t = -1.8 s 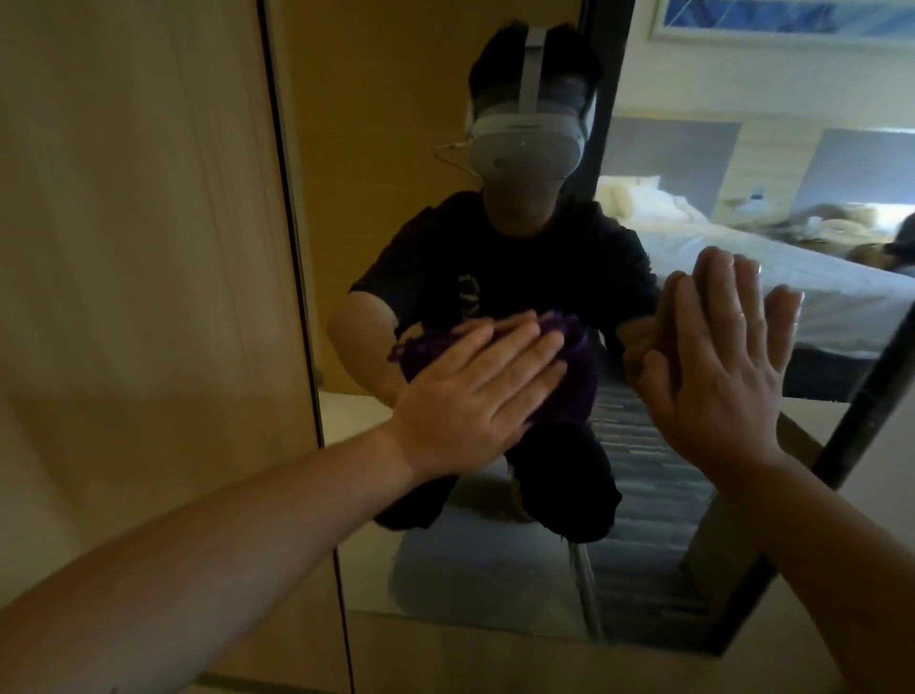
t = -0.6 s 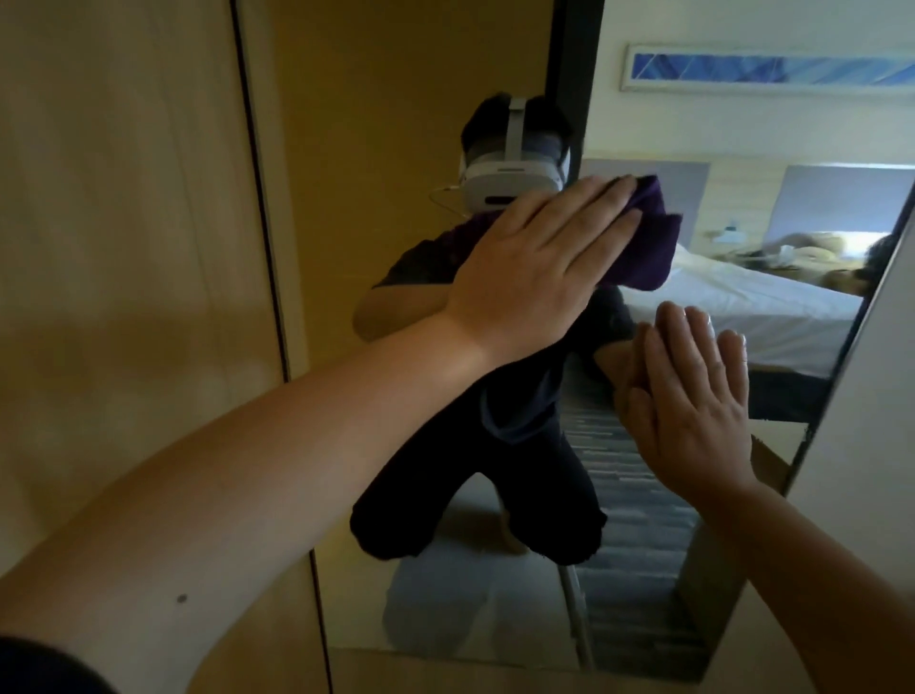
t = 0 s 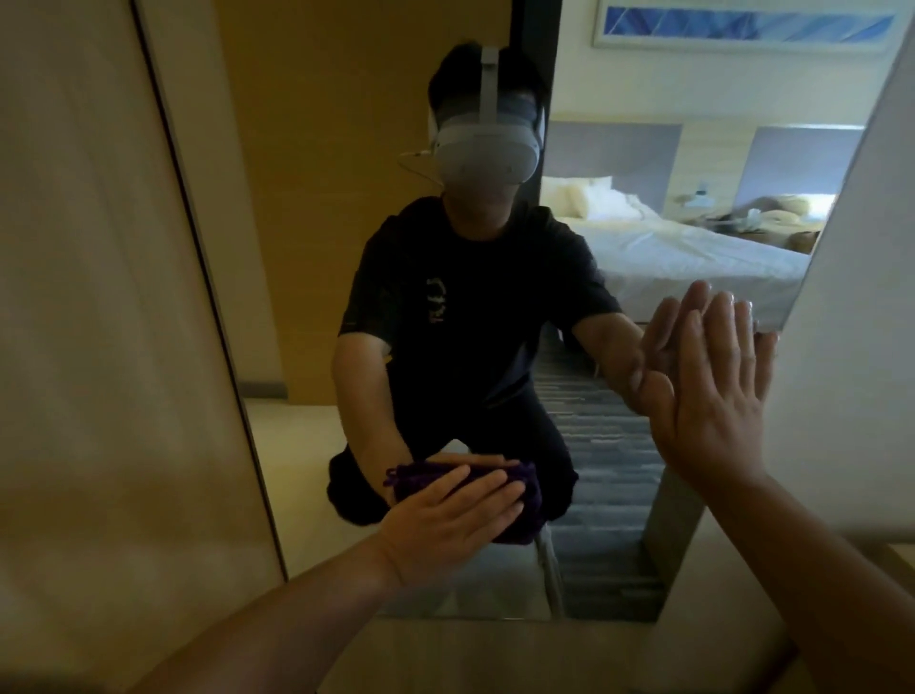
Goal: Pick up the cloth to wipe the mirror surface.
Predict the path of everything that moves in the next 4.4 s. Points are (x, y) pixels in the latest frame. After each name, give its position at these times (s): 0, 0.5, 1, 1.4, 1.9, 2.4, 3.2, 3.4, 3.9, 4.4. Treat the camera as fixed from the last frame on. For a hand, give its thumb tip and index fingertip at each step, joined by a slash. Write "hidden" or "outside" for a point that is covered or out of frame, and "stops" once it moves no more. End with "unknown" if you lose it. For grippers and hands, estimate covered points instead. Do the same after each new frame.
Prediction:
purple cloth: (472, 502) (569, 269) (620, 316) (561, 514) (674, 307) (723, 343) (593, 552) (559, 556) (354, 412) (344, 520)
left hand: (484, 513)/(519, 488) (574, 260)/(596, 237) (635, 333)/(665, 287) (581, 528)/(606, 502) (685, 304)/(714, 280) (749, 370)/(783, 326) (611, 577)/(640, 558) (575, 560)/(596, 542) (356, 415)/(372, 394) (358, 535)/(380, 511)
right hand: (661, 366)/(699, 306) (669, 383)/(694, 326) (686, 380)/(706, 331) (718, 385)/(715, 340) (783, 345)/(830, 294) (781, 347)/(832, 299) (790, 350)/(835, 292) (764, 377)/(808, 325) (500, 464)/(510, 404) (493, 440)/(494, 392)

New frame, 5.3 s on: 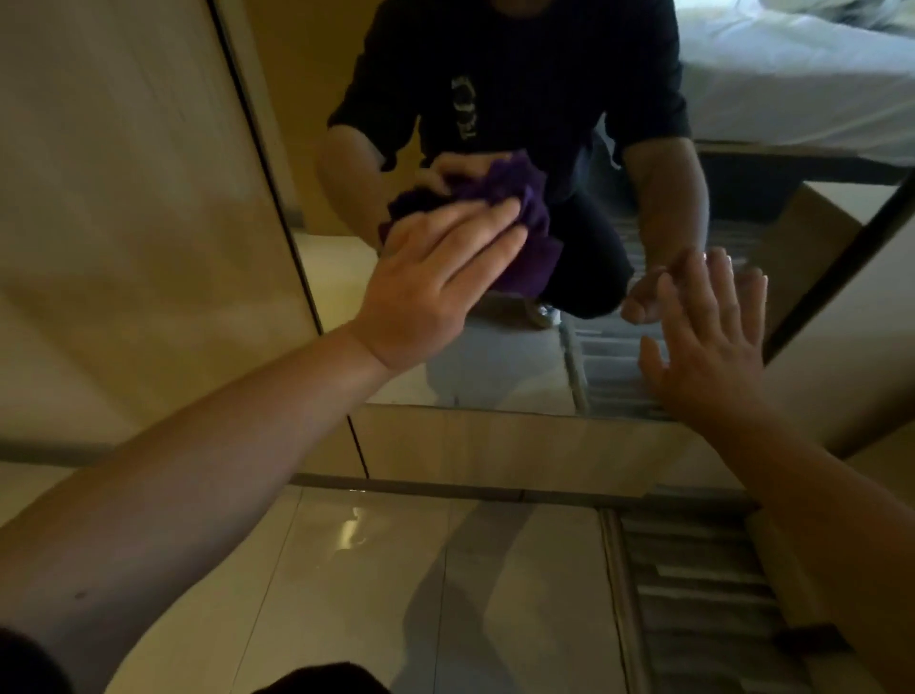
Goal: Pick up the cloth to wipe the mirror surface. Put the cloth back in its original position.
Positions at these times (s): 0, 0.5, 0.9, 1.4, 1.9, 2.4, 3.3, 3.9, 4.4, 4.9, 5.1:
purple cloth: (479, 240) (488, 397) (483, 411) (609, 228) (594, 350) (566, 404) (659, 417) (521, 414) (373, 398) (271, 409) (358, 457)
left hand: (484, 249)/(509, 223) (502, 407)/(536, 394) (494, 424)/(526, 413) (653, 235)/(683, 211) (615, 369)/(652, 349) (590, 411)/(611, 402) (679, 436)/(711, 421) (512, 424)/(547, 423) (354, 402)/(388, 396) (253, 434)/(286, 399) (361, 431)/(398, 414)
right hand: (643, 340)/(667, 264) (644, 320)/(662, 268) (651, 322)/(667, 265) (744, 328)/(796, 250) (750, 316)/(798, 250) (790, 320)/(821, 251) (837, 318)/(883, 265) (829, 327)/(885, 260) (818, 327)/(887, 261) (765, 387)/(817, 331) (775, 393)/(821, 326)

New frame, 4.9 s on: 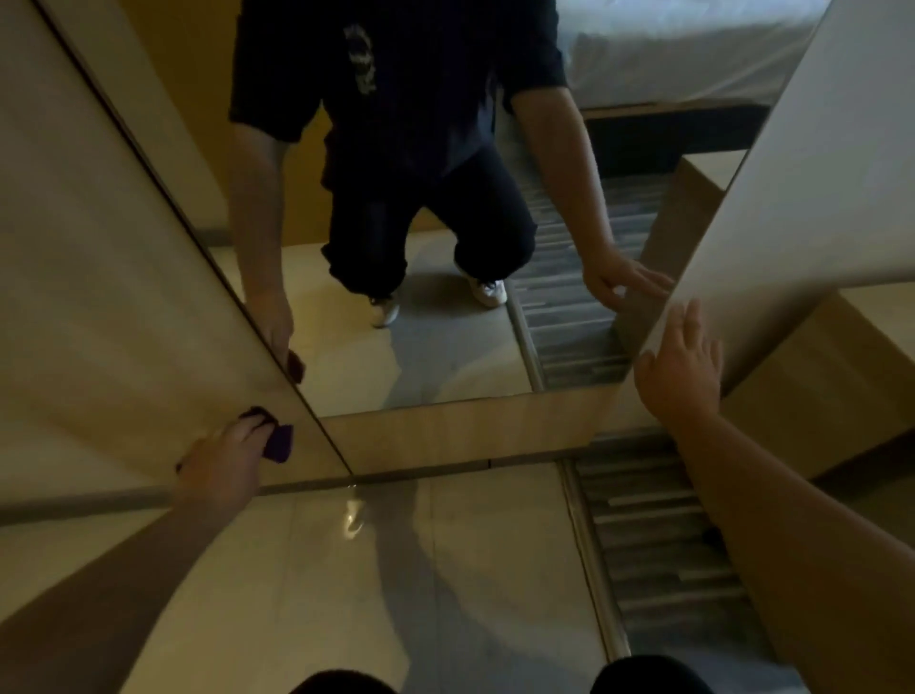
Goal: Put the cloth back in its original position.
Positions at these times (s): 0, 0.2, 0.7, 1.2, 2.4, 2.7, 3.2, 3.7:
purple cloth: (254, 438) (333, 470) hidden hidden hidden outside outside outside
left hand: (244, 462)/(266, 427) (330, 450)/(357, 431) unknown

